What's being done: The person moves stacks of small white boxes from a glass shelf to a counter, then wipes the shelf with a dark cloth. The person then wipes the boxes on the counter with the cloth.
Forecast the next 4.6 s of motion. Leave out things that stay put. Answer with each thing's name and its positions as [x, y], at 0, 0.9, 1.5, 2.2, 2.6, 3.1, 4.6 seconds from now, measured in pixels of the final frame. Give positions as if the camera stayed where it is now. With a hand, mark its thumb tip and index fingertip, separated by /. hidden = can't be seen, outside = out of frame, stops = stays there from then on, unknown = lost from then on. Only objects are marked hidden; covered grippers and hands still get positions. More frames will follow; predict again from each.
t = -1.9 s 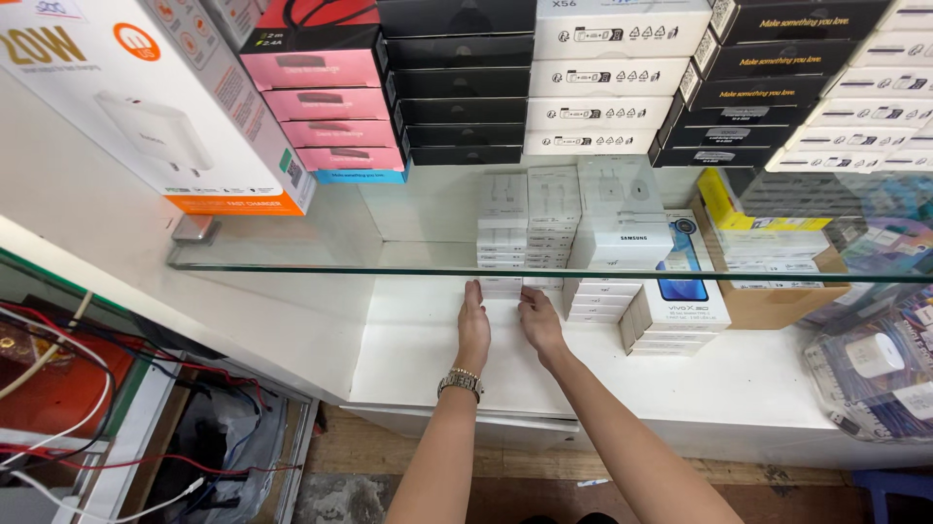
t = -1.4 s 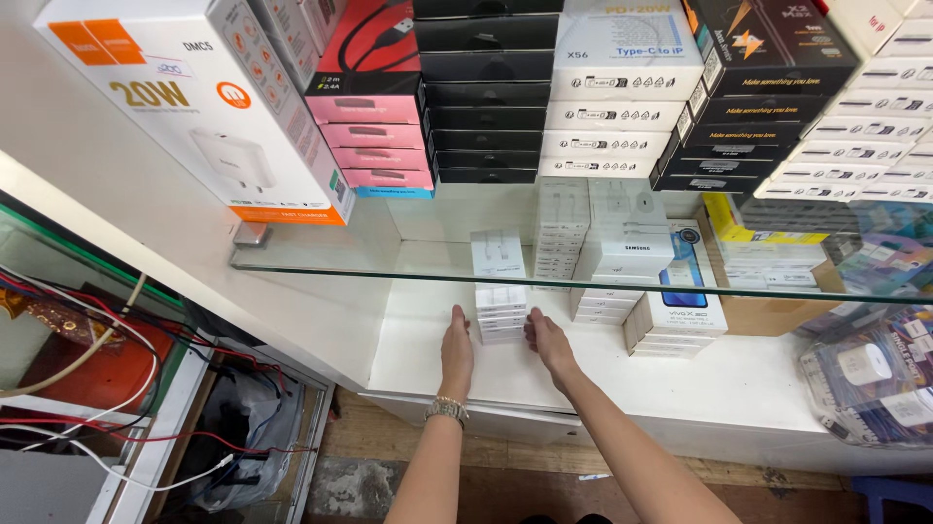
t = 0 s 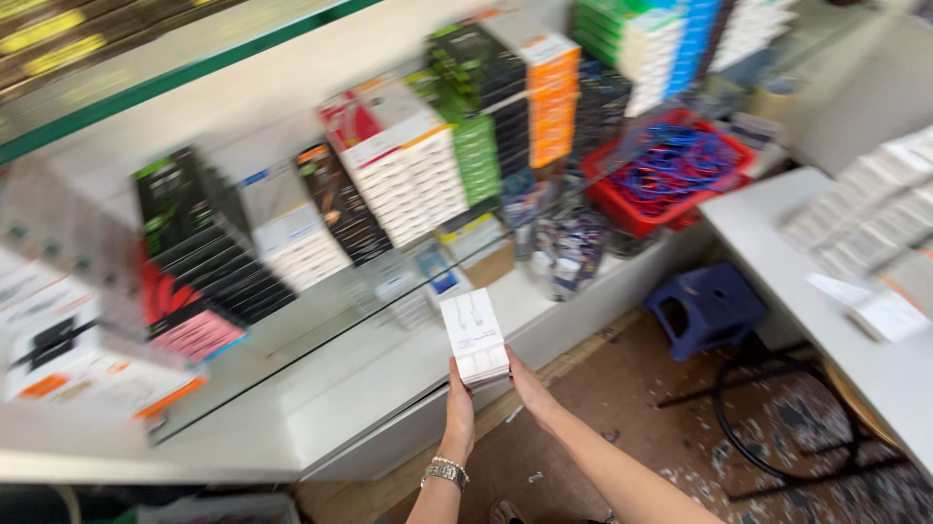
stack of small white cable boxes: [475, 338] outside outside outside outside outside outside
left hand: [451, 362]/[468, 358] [850, 350]/[852, 360] outside outside outside outside [864, 311]/[864, 309]
right hand: [509, 350]/[499, 346] outside/[883, 379] outside outside outside outside [922, 316]/[925, 289]

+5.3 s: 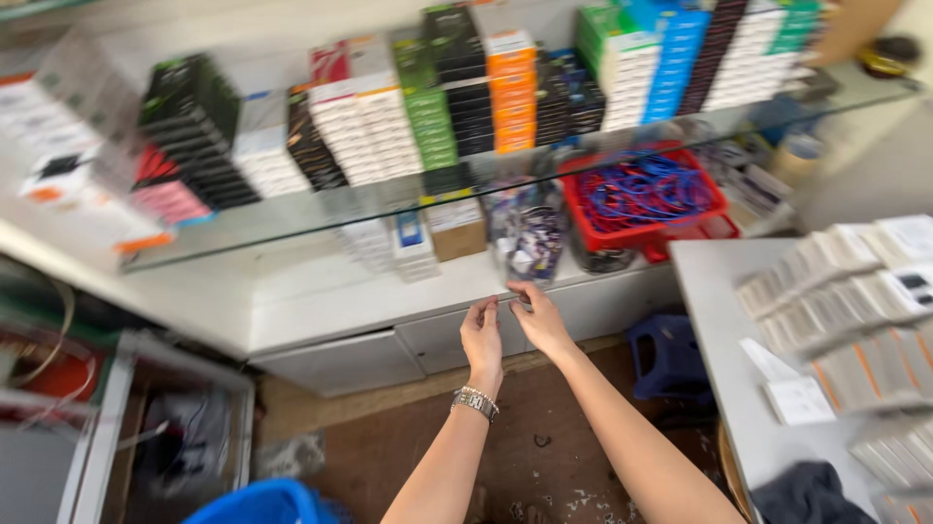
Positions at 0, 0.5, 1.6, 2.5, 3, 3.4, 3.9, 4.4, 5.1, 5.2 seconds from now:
stack of small white cable boxes: [354, 243] [354, 243] [354, 243] [356, 236] [345, 253] [347, 255] [333, 277] [347, 278] [533, 322] [571, 347]
left hand: [490, 305]/[496, 299] [376, 327]/[383, 320] [353, 275]/[359, 273] [354, 264]/[364, 263] [333, 279]/[348, 284] [336, 261]/[355, 262] [326, 290]/[347, 289] [339, 291]/[365, 295] [514, 311]/[540, 321] [550, 331]/[574, 339]
right hand: [512, 303]/[511, 283] [396, 319]/[392, 304] [365, 286]/[368, 267] [374, 287]/[377, 263] [369, 293]/[372, 279] [375, 261]/[375, 263] [366, 286]/[367, 290] [386, 296]/[387, 293] [557, 353]/[559, 339] [595, 378]/[589, 360]

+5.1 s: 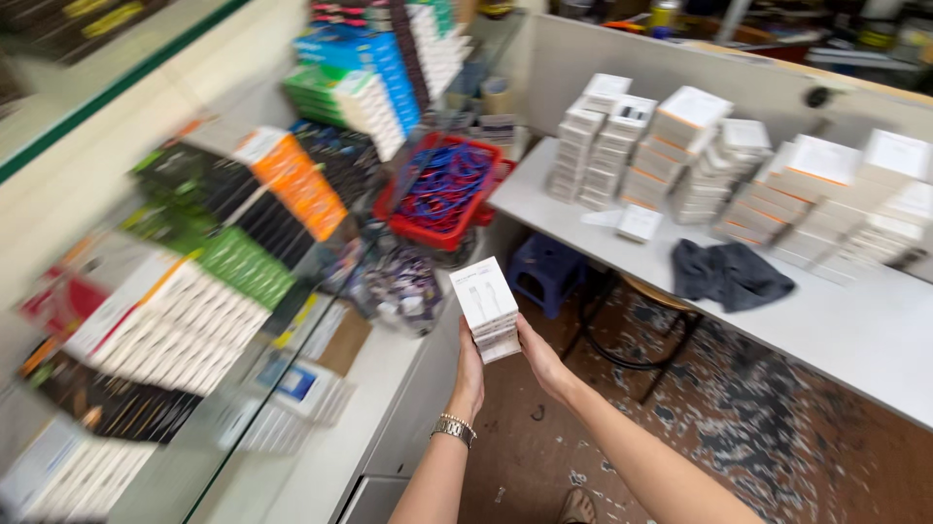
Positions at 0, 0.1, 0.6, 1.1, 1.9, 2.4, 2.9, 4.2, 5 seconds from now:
stack of small white cable boxes: [487, 307] [534, 295] [744, 249] [873, 241] outside outside [921, 163] outside hidden
left hand: [461, 318]/[482, 311] [502, 305]/[518, 299] [685, 259]/[699, 267] [808, 251]/[804, 267] [899, 207]/[879, 229] [848, 244]/[855, 250] [854, 238]/[837, 239] [617, 227]/[616, 226] [469, 323]/[465, 319]
right hand: [521, 317]/[508, 310] [562, 307]/[541, 303] [748, 284]/[726, 277] [870, 294]/[846, 294] outside/[921, 247] [923, 221]/[887, 229] [919, 204]/[881, 212] [652, 219]/[638, 217] [471, 291]/[459, 295]

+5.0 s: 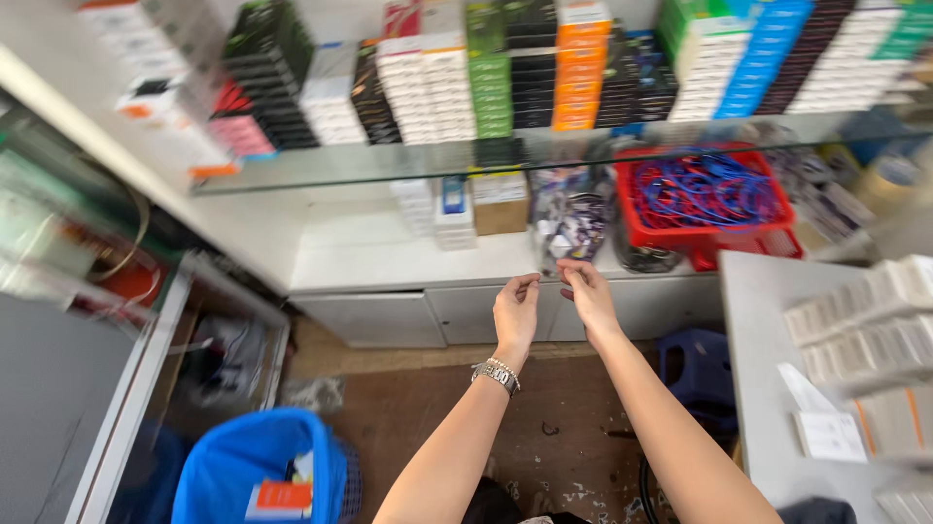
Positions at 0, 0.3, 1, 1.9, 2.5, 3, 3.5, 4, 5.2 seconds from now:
stack of white Samsung adapter boxes: [413, 199] [413, 199] [413, 199] [416, 188] [409, 211] [406, 226] [452, 233] [611, 289] outside
left hand: [534, 283]/[537, 279] [477, 295]/[480, 291] [393, 250]/[395, 245] [397, 203]/[409, 203] [395, 220]/[403, 226] [396, 243]/[409, 250] [437, 256]/[449, 259] [581, 297]/[593, 298] outside
right hand: [569, 270]/[560, 264] [505, 274]/[495, 272] [426, 248]/[427, 244] [429, 196]/[435, 200] [417, 215]/[429, 225] [420, 233]/[430, 242] [467, 250]/[475, 257] [621, 317]/[617, 312] outside

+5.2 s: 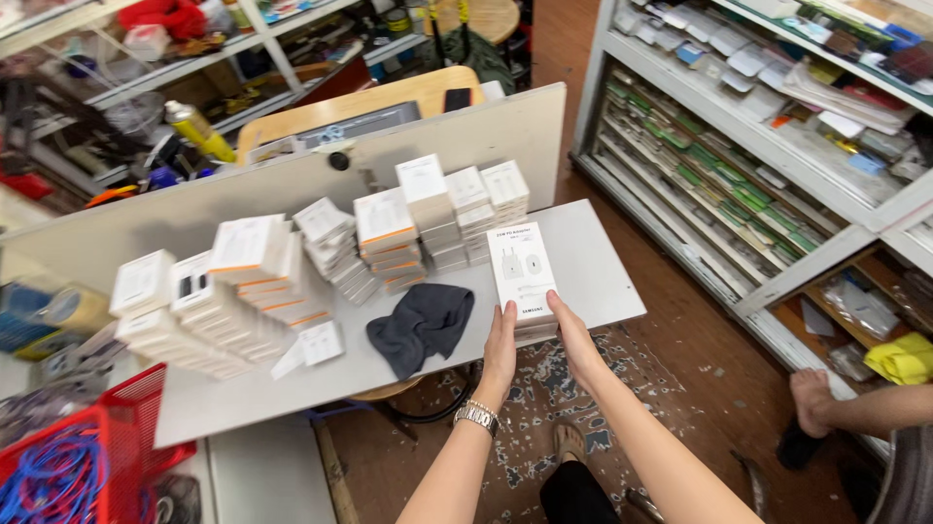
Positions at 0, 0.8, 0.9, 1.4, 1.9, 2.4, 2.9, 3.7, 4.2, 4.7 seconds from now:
stack of white Samsung adapter boxes: [523, 279] [551, 201] [548, 203] [567, 224] stops
left hand: [510, 306]/[497, 307] [548, 216]/[535, 222] [548, 215]/[533, 220] [520, 232]/[525, 236] [422, 289]/[445, 302] [292, 413]/[311, 417] outside outside outside outside
right hand: [554, 297]/[547, 298] [580, 205]/[568, 215] [578, 207]/[568, 216] [578, 209]/[580, 201] [477, 265]/[482, 292] [330, 376]/[336, 388] [194, 498]/[203, 510] outside outside outside

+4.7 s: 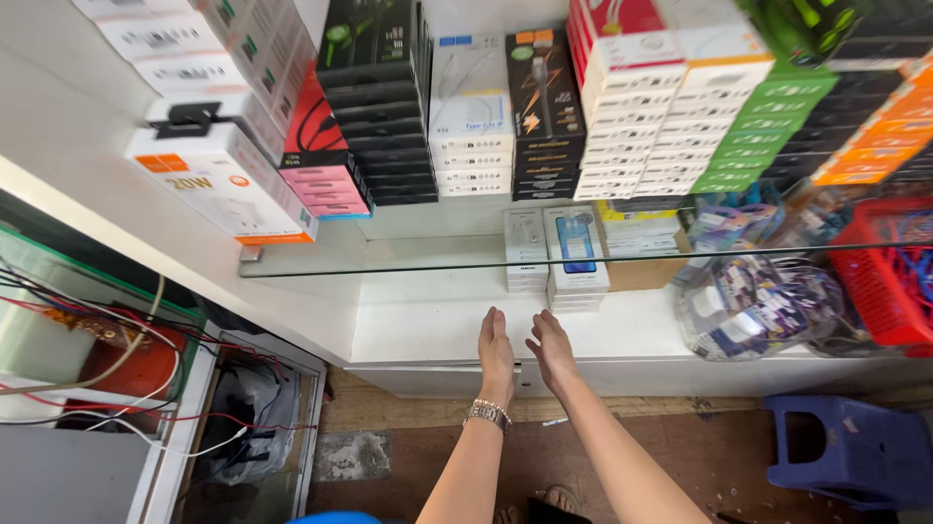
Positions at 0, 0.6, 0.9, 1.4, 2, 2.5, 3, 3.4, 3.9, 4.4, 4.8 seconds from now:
stack of white Samsung adapter boxes: [525, 250] [526, 254] [523, 253] [517, 260] [533, 295] [673, 343] outside outside outside hidden hidden
left hand: [497, 313]/[494, 308] [487, 277]/[499, 274] [484, 273]/[495, 273] [497, 279]/[501, 279] [510, 326]/[501, 324] [640, 385]/[620, 349] outside/[906, 448] outside outside unknown
right hand: [538, 319]/[543, 312] [527, 298]/[544, 288] [530, 309]/[539, 299] [535, 277]/[534, 279] [560, 328]/[554, 314] [708, 397]/[692, 367] outside outside outside unknown

